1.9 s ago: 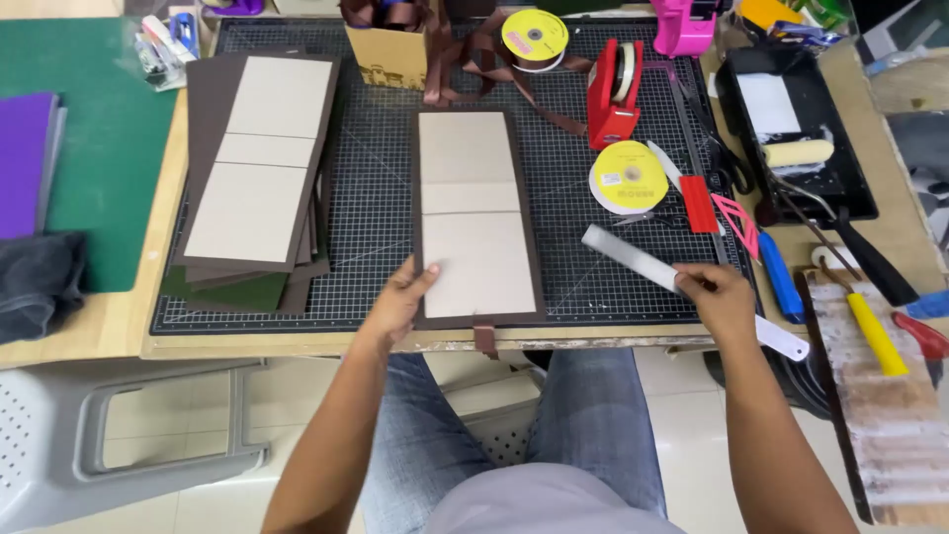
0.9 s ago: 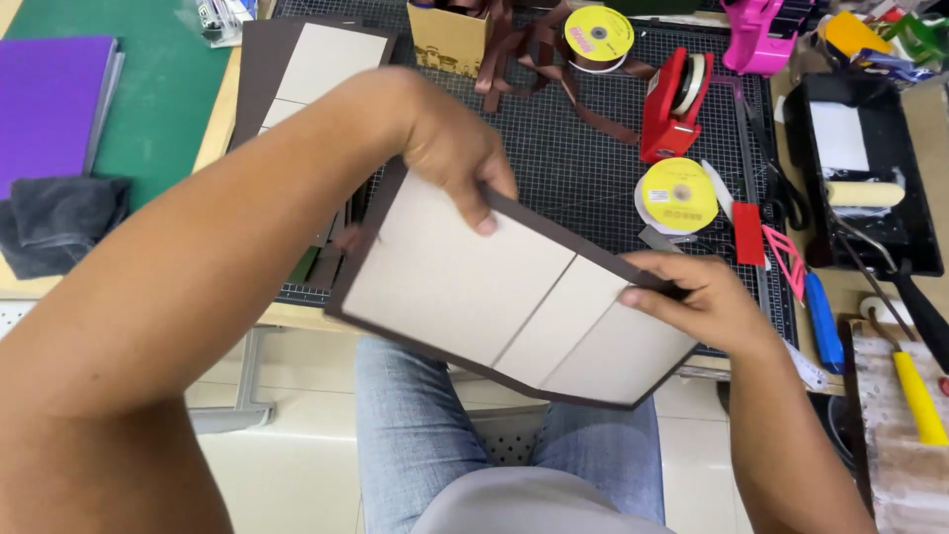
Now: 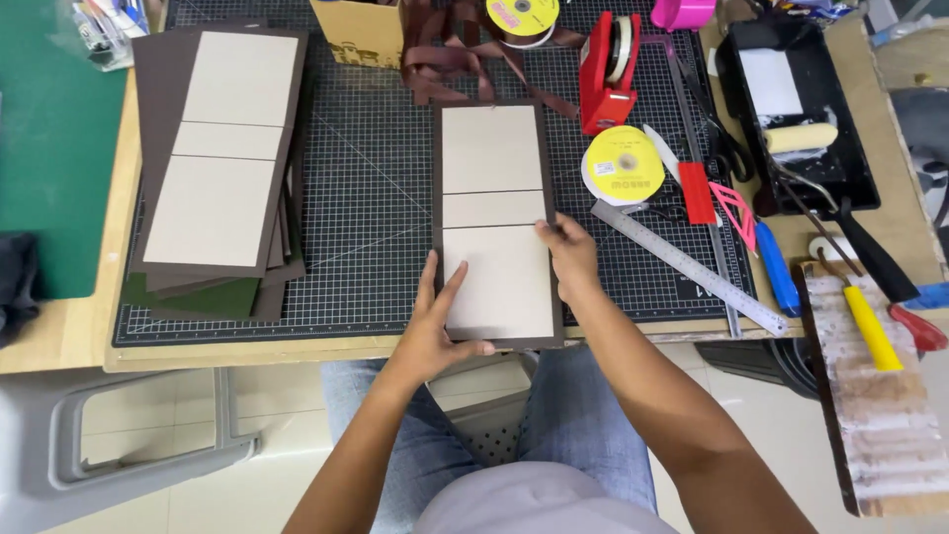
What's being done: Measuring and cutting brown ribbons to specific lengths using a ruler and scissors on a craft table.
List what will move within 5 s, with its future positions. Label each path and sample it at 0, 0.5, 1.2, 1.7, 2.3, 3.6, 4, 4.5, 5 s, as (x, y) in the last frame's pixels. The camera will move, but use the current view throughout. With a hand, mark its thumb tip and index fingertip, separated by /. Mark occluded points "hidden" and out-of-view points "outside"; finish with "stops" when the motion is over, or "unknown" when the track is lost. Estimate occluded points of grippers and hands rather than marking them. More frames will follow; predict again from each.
brown-edged cream cover board: (495, 220) (493, 215) (479, 160) stops
short steel ruler: (688, 267) (686, 269) (646, 271) (604, 255) stops
left hand: (493, 354)/(467, 262) (498, 365)/(488, 274) (495, 282)/(470, 213) (506, 272)/(507, 242) (502, 269)/(504, 244) stops
right hand: (538, 221)/(546, 213) (678, 268)/(693, 256) (623, 282)/(622, 258) (594, 267)/(589, 246) (595, 262)/(590, 243) stops

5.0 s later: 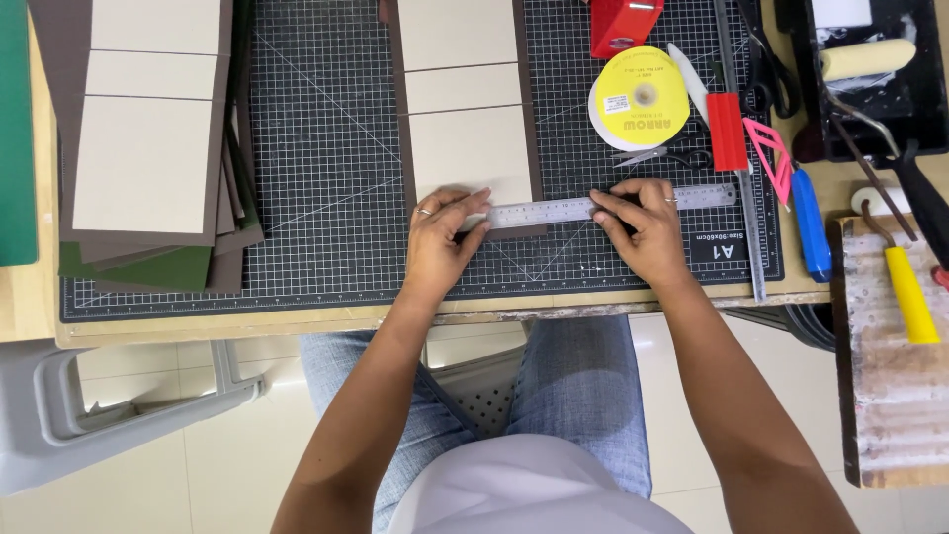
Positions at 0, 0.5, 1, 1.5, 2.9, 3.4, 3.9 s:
left hand: (486, 224)/(486, 193) (486, 225)/(486, 195) (488, 224)/(486, 195) (488, 225)/(486, 193) (488, 223)/(486, 191) (484, 220)/(486, 192) (467, 211)/(471, 189)
right hand: (598, 213)/(592, 193) (599, 214)/(593, 194) (599, 213)/(592, 194) (599, 214)/(593, 194) (599, 213)/(592, 193) (599, 213)/(594, 191) (613, 195)/(613, 174)

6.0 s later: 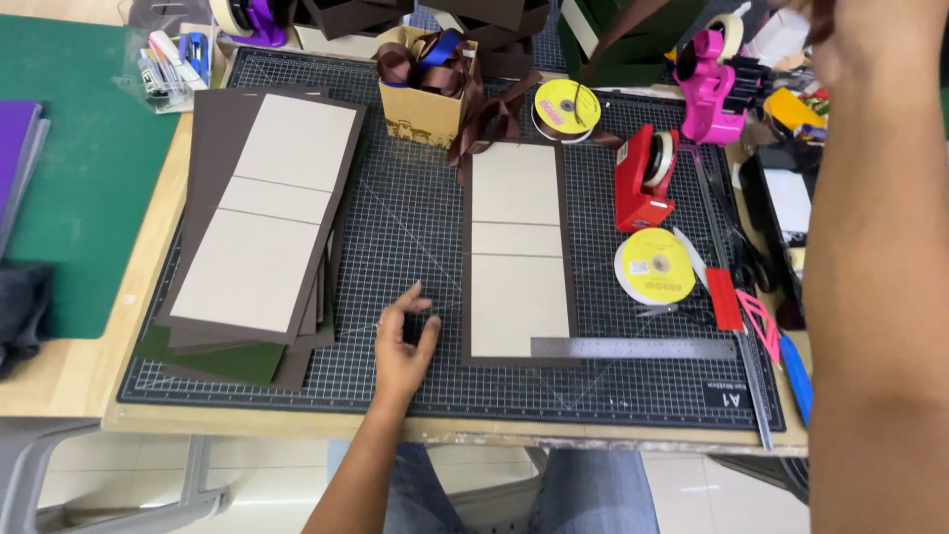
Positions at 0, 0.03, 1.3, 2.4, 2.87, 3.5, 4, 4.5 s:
brown ribbon strip: (626, 27) (617, 46) (652, 385) (654, 516) (637, 473) (659, 503) (649, 477) (636, 466)
long brown glue brush: (848, 355) (848, 355) (848, 355) (848, 355) (848, 355) (840, 341) (868, 299) (836, 217)
left hand: (431, 319)/(419, 288) (431, 318)/(419, 289) (522, 372)/(522, 359) (660, 473)/(678, 414) (660, 454)/(667, 435) (618, 474)/(632, 456) (616, 458)/(632, 451) (599, 440)/(618, 451)
right hand: outside outside (807, 402)/(806, 394) (646, 489)/(644, 443) (627, 459)/(629, 459) (862, 380)/(874, 377) (889, 294)/(879, 295) (853, 207)/(845, 214)

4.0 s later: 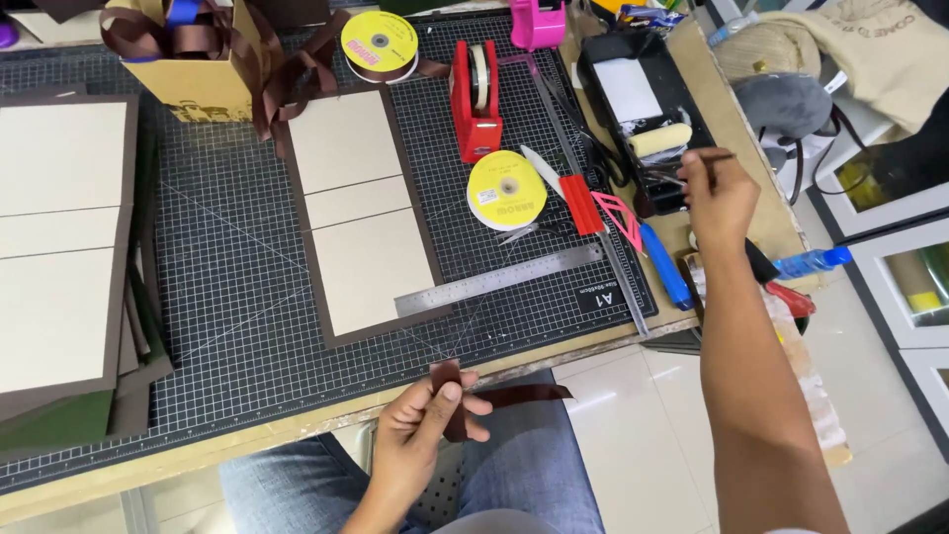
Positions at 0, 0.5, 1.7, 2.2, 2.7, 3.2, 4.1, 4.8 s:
brown ribbon strip: (489, 399) (482, 391) (447, 420) (418, 446) (387, 441) (374, 448) (373, 449) (377, 463)
long brown glue brush: (685, 163) (653, 88) (645, 135) (396, 500) outside (372, 521) (362, 512) (595, 300)
left hand: (451, 392)/(474, 378) (441, 379)/(465, 383) (410, 377)/(425, 355) (381, 409)/(383, 374) (380, 416)/(378, 377) (379, 416)/(385, 382) (378, 415)/(388, 383) (377, 423)/(397, 395)
right hand: (695, 152)/(690, 157) (662, 74)/(660, 84) (686, 122)/(677, 132) (462, 401)/(445, 394) (428, 411)/(409, 406) (445, 410)/(424, 405) (440, 402)/(421, 398) (627, 260)/(607, 266)

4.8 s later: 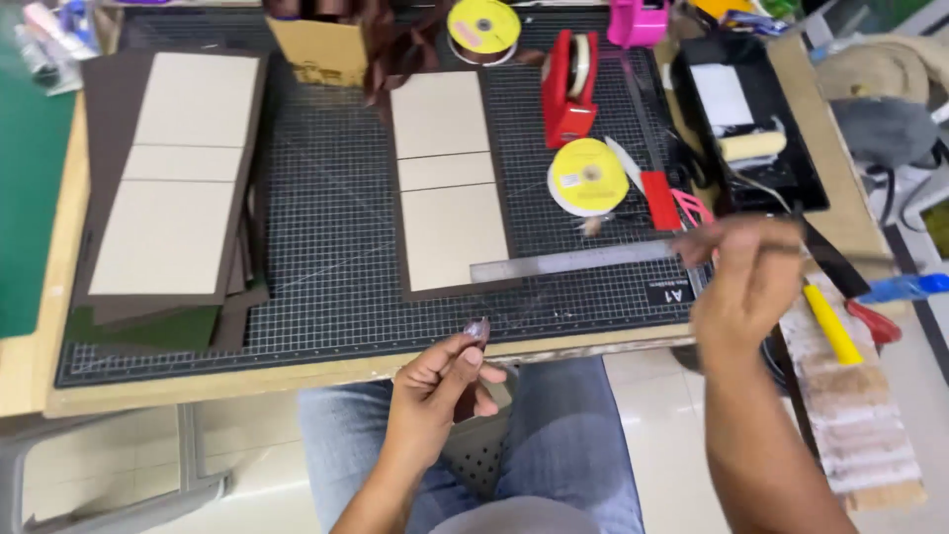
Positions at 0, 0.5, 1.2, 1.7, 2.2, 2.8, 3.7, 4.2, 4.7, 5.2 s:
brown ribbon strip: (469, 389) (509, 345) (506, 342) (500, 341) (484, 375) (482, 372) (476, 379) stops
long brown glue brush: (734, 242) (779, 92) (780, 87) (707, 271) (647, 323) (648, 311) (606, 335) (594, 340) (604, 341) (706, 283)
left hand: (475, 351)/(490, 333) (514, 325)/(525, 306) (510, 323)/(518, 300) (502, 319)/(511, 298) (493, 334)/(503, 316) (490, 341)/(498, 317) (486, 349)/(490, 318) (479, 348)/(485, 321) (474, 348)/(484, 325) (476, 351)/(489, 329)
right hand: (752, 221)/(723, 231) (782, 72)/(784, 88) (768, 84)/(767, 94) (708, 253)/(690, 255) (601, 307)/(580, 306) (596, 307)/(571, 308) (563, 321)/(542, 321) (552, 326)/(529, 325) (570, 327)/(546, 328) (697, 270)/(687, 268)

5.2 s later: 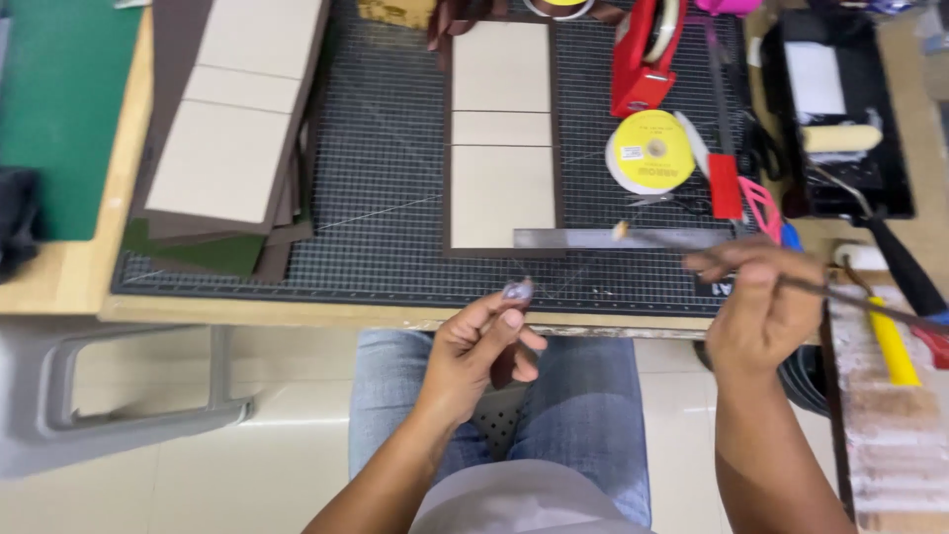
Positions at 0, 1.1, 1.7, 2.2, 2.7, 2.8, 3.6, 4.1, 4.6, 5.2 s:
brown ribbon strip: (507, 353) (536, 325) (532, 352) (521, 353) (504, 306) (503, 302) stops
long brown glue brush: (778, 279) (834, 227) (807, 223) stops
left hand: (515, 320)/(530, 301) (540, 336)/(521, 280) (535, 366)/(493, 277) (526, 362)/(474, 270) (465, 287)/(437, 243) (468, 277)/(446, 233) (473, 260)/(458, 216) (476, 261)/(462, 218) (478, 257)/(466, 213) (492, 258)/(485, 213)
right hand: (768, 265)/(755, 261) (794, 228)/(822, 230) (538, 358)/(507, 321) (516, 359)/(514, 353) (507, 281)/(509, 286) (502, 276)/(506, 282) (497, 264)/(505, 273) stops

